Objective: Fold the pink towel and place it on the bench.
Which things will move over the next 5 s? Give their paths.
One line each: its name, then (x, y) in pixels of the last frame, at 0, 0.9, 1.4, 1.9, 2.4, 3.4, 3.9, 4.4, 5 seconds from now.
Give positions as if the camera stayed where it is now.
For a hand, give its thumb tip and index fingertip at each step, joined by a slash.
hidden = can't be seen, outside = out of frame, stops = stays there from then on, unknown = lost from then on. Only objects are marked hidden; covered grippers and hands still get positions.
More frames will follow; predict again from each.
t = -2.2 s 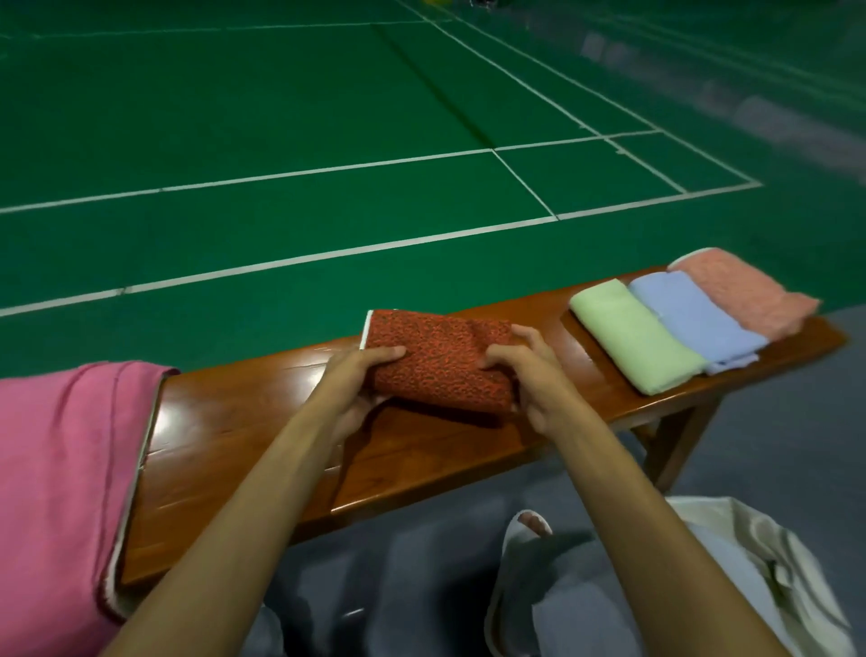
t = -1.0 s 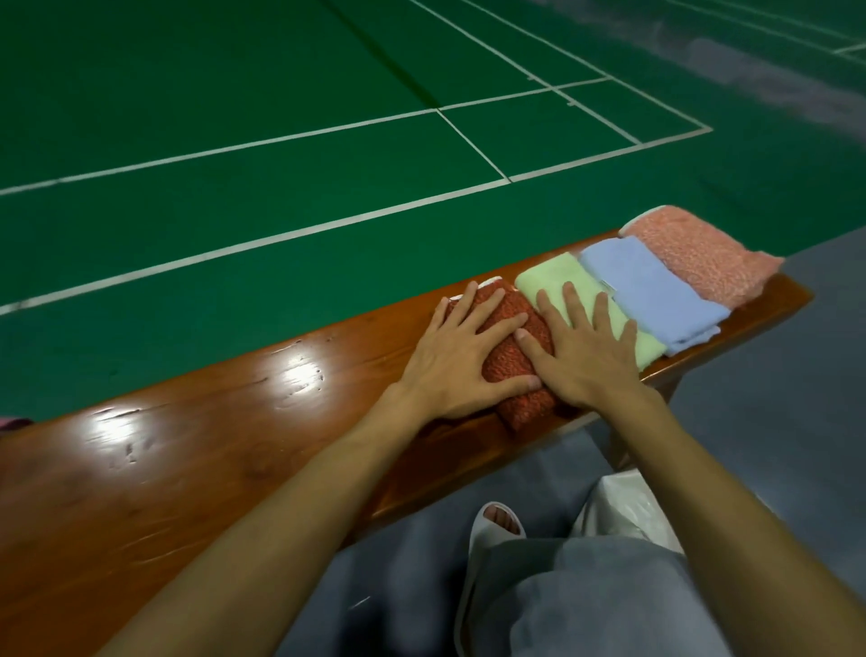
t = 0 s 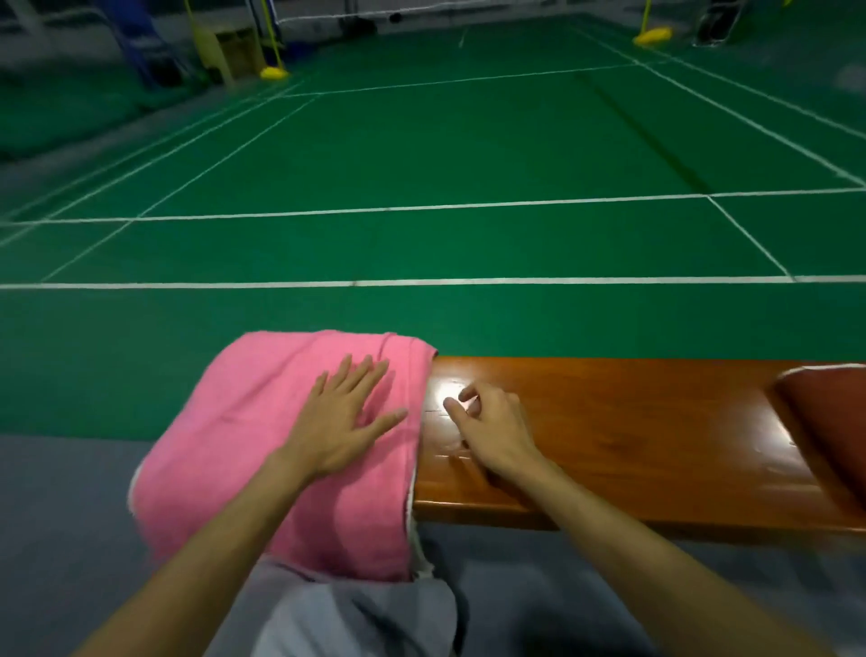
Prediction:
pink towel: (298, 440) (317, 443) (459, 446) (572, 449) (565, 454) (579, 446) (603, 256) (569, 431) (565, 441)
left hand: (400, 412)/(387, 359) (235, 365)/(223, 371) (394, 394)/(385, 406) (476, 401)/(478, 398) (457, 418)/(467, 391) (444, 383)/(450, 380) (432, 283)/(425, 276) (425, 490)/(432, 492) (560, 412)/(553, 370)
right hand: (444, 400)/(457, 406) (455, 317)/(434, 321) (615, 361)/(601, 369) (685, 439)/(675, 383) (687, 440)/(669, 412) (731, 386)/(733, 391) (818, 265)/(844, 271) (747, 523)/(743, 521) (568, 424)/(564, 382)

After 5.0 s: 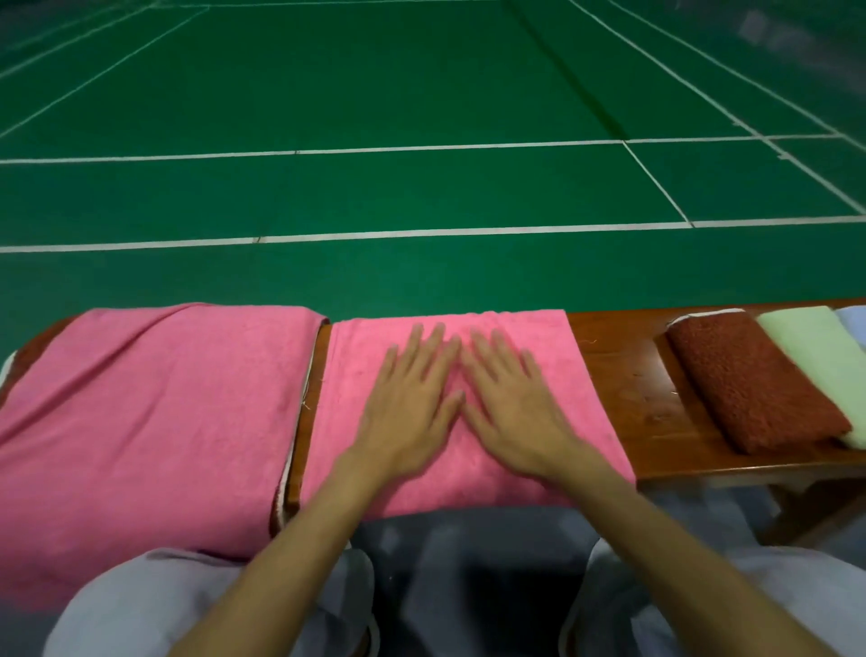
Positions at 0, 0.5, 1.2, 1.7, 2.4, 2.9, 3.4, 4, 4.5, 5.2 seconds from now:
pink towel: (463, 410) (463, 410) (468, 411) (472, 401) (472, 306) (474, 400) (468, 400) (474, 400) (524, 388) (471, 392)
left hand: (455, 383)/(450, 336) (389, 377)/(354, 338) (348, 385)/(344, 397) (346, 372)/(345, 329) (295, 331)/(298, 318) (359, 369)/(363, 346) (403, 384)/(383, 344) (449, 389)/(423, 335) (510, 377)/(489, 336) (451, 408)/(450, 359)
right hand: (465, 395)/(464, 347) (537, 365)/(557, 327) (574, 361)/(590, 373) (605, 360)/(592, 309) (642, 308)/(637, 294) (582, 385)/(567, 352) (506, 381)/(516, 336) (553, 371)/(598, 370) (601, 333)/(617, 298) (503, 360)/(512, 280)

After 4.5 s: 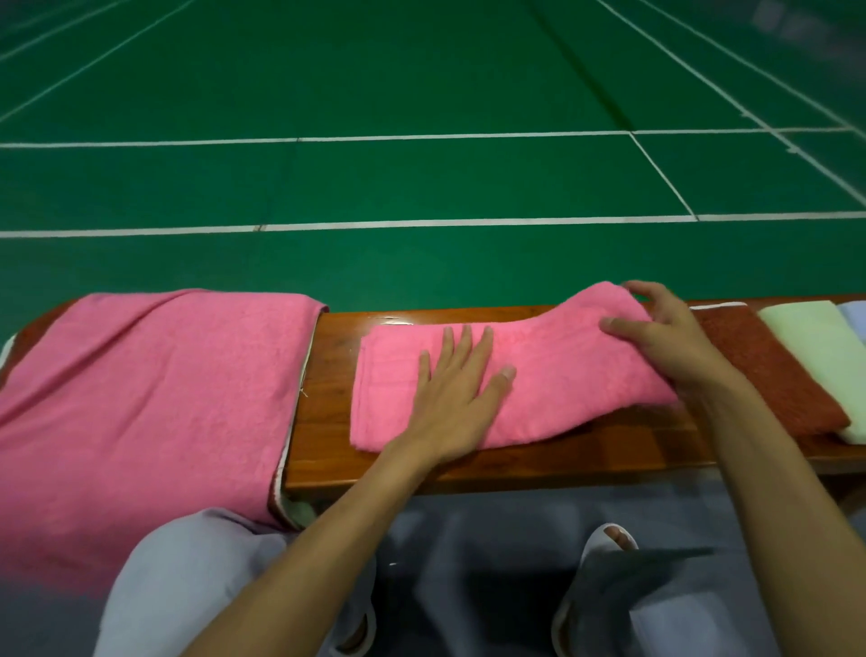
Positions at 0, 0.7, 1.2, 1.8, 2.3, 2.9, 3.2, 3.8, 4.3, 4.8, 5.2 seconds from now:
pink towel: (521, 379) (467, 382) (460, 379) (460, 375) (460, 375) (453, 408) (460, 392) stops
left hand: (507, 368)/(487, 326) (448, 398)/(447, 349) (415, 362)/(377, 295) (461, 389)/(440, 339) (457, 408)/(445, 347) (420, 458)/(425, 448) (419, 382)/(420, 394) (423, 376)/(410, 375) (440, 354)/(428, 324) (417, 362)/(401, 343) (428, 385)/(392, 399)
right hand: (599, 325)/(617, 290) (500, 350)/(511, 270) (507, 395)/(494, 346) (471, 370)/(478, 321) (499, 374)/(511, 320) (498, 462)/(501, 449) (503, 383)/(507, 382) (500, 343)/(511, 361) (474, 363)/(487, 320) (505, 364)/(507, 328) (501, 365)/(534, 394)

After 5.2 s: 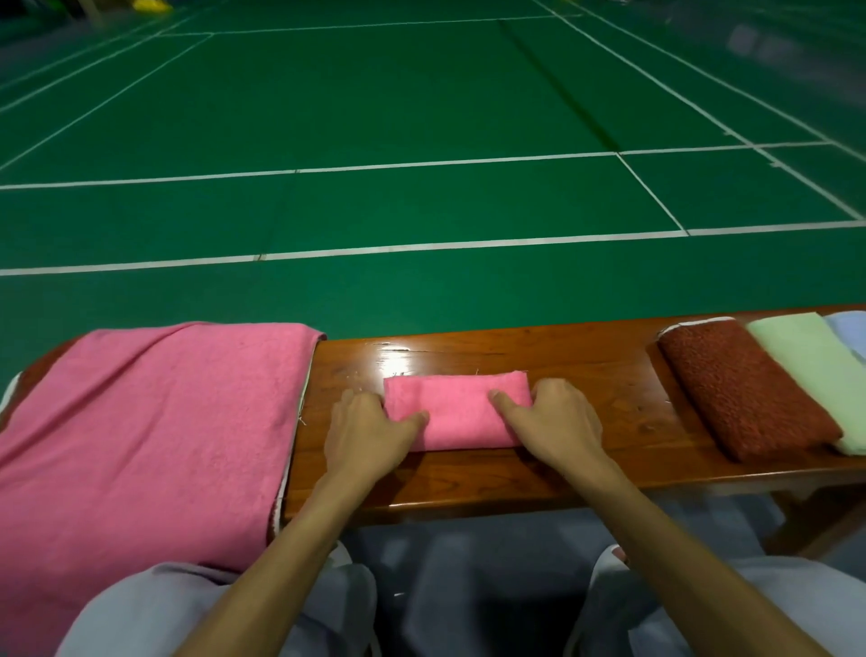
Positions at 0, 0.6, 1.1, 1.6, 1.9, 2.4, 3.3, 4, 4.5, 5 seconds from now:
pink towel: (457, 410) (486, 382) (682, 332) (761, 357) (763, 362) (767, 370) (738, 358) stops
pink towel: (152, 451) (152, 451) (152, 451) (152, 451) (152, 451) (152, 451) (152, 451) (148, 476) (138, 480) (334, 448)
left hand: (425, 410)/(390, 425) (440, 359)/(420, 334) (622, 293)/(609, 275) (706, 307)/(700, 302) (712, 309)/(699, 305) (740, 308)/(718, 312) (643, 324)/(608, 296) (76, 416)/(35, 419) (46, 426)/(16, 435) (278, 421)/(262, 385)
right hand: (496, 387)/(530, 416) (527, 390)/(537, 329) (726, 338)/(728, 322) (781, 375)/(798, 377) (799, 376)/(795, 367) (851, 374)/(846, 366) (737, 333)/(729, 288) (264, 400)/(295, 407) (287, 368)/(293, 380) (471, 350)/(462, 349)

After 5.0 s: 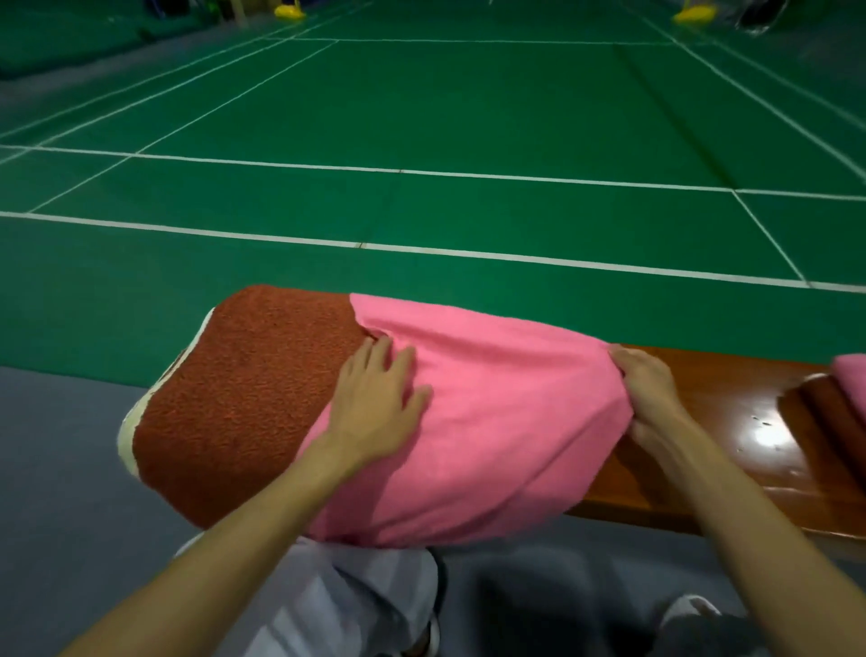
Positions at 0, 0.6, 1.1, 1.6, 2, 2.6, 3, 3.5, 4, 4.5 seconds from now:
pink towel: (474, 420) (591, 425) (598, 436) (616, 433) (624, 428) (618, 430) (601, 424) (652, 224) (580, 424) (568, 425)
left hand: (424, 386)/(407, 353) (551, 413)/(519, 360) (493, 403)/(450, 374) (486, 372)/(472, 369) (491, 382)/(478, 347) (467, 391)/(474, 361) (467, 353)/(455, 353) (472, 218)/(451, 204) (423, 492)/(429, 471) (553, 409)/(538, 361)
right hand: (604, 357)/(594, 354) (598, 429)/(606, 375) (689, 404)/(719, 398) (733, 396)/(737, 360) (779, 389)/(752, 350) (777, 391)/(750, 361) (748, 380)/(737, 380) outside (762, 531)/(758, 534) (592, 417)/(595, 373)

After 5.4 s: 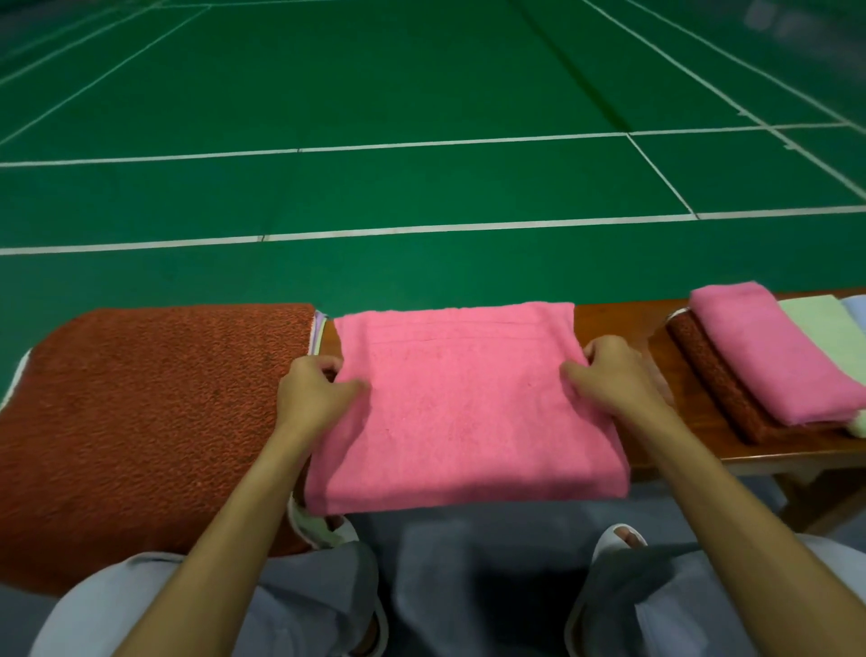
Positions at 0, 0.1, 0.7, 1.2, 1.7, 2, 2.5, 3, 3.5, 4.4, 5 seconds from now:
pink towel: (464, 406) (466, 404) (477, 391) (475, 304) (475, 384) (467, 383) (467, 383) (494, 384) (482, 403) (440, 391) (440, 391)
left hand: (362, 384)/(345, 394) (355, 375)/(343, 375) (316, 356)/(317, 334) (299, 326)/(301, 311) (388, 347)/(384, 328) (438, 384)/(420, 336) (419, 375)/(372, 320) (468, 385)/(436, 336) (426, 300)/(478, 330) (428, 358)/(407, 306) (429, 444)/(414, 371)
right hand: (572, 372)/(587, 382) (565, 361)/(578, 351) (620, 342)/(605, 328) (636, 310)/(626, 279) (555, 352)/(563, 322) (475, 386)/(472, 343) (554, 351)/(600, 323) (586, 346)/(590, 341) (450, 352)/(458, 279) (439, 389)/(442, 329) (475, 420)/(487, 353)

